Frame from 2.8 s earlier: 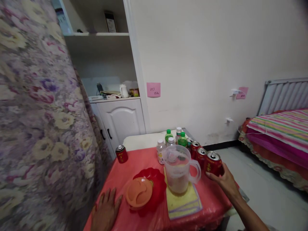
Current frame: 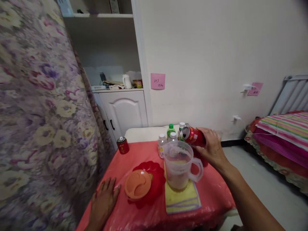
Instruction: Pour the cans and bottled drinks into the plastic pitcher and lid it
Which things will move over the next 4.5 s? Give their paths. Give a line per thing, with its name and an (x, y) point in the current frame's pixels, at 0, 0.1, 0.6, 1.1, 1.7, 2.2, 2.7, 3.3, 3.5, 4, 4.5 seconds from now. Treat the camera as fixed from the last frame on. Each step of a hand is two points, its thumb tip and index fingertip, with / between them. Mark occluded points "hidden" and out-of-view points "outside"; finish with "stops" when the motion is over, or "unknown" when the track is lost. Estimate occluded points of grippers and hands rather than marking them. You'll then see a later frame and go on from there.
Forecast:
red drink can: (194, 136) (193, 137) (190, 138) (190, 139) (189, 140) (190, 141) (192, 138) (193, 133) stops
right hand: (198, 143)/(196, 130) (197, 144)/(195, 130) (197, 144)/(193, 131) (197, 145)/(192, 132) (198, 145)/(190, 132) (198, 145)/(191, 133) (201, 141)/(193, 130) (203, 136)/(194, 125) stops

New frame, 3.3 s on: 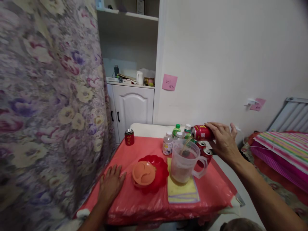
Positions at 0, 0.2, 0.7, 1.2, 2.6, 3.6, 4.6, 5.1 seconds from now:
red drink can: (203, 133) (203, 132) (203, 133) (203, 133) (199, 134) (193, 137) (189, 140) (190, 144)
right hand: (212, 136)/(205, 125) (211, 135)/(206, 124) (212, 135)/(205, 125) (213, 136)/(206, 125) (208, 134)/(201, 126) (204, 135)/(191, 130) (196, 139)/(185, 134) (196, 140)/(186, 135)

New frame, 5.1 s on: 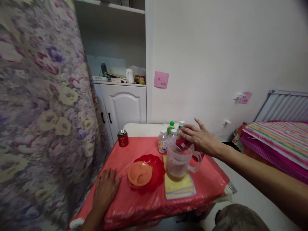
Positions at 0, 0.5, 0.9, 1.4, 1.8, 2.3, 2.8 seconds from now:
red drink can: (183, 141) (184, 138) (184, 138) (190, 135) (190, 160) (166, 185) (162, 191)
left hand: (119, 176)/(114, 170) (118, 176)/(114, 170) (118, 176)/(114, 170) (116, 176)/(113, 171) (112, 177)/(111, 172) (153, 199)/(147, 183) (164, 207)/(154, 183)
right hand: (189, 137)/(179, 133) (192, 136)/(180, 132) (192, 137)/(180, 132) (198, 138)/(189, 127) (191, 176)/(186, 151) (166, 205)/(168, 173) (163, 207)/(165, 180)

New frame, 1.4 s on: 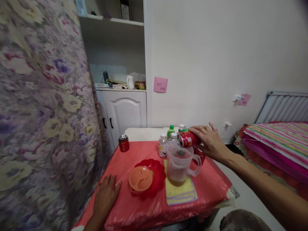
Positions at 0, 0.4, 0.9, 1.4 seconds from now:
red drink can: (190, 139) (190, 164) (168, 190) (163, 196)
left hand: (118, 182)/(115, 176) (114, 183)/(113, 178) (155, 205)/(149, 188) (166, 213)/(155, 188)
right hand: (197, 141)/(188, 131) (191, 179)/(186, 155) (167, 210)/(169, 178) (165, 213)/(166, 185)

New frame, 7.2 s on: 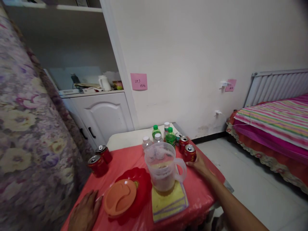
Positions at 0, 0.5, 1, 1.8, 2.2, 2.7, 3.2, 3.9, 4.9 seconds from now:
red drink can: (190, 155) (189, 155) (190, 150) (188, 125) (180, 129) (175, 135) (172, 140) (171, 141) (170, 143)
right hand: (187, 162)/(188, 149) (187, 163)/(188, 150) (187, 158)/(190, 147) (183, 138)/(190, 119) (178, 139)/(182, 123) (177, 146)/(177, 130) (177, 149)/(173, 135) (178, 147)/(171, 135) (179, 147)/(170, 134)

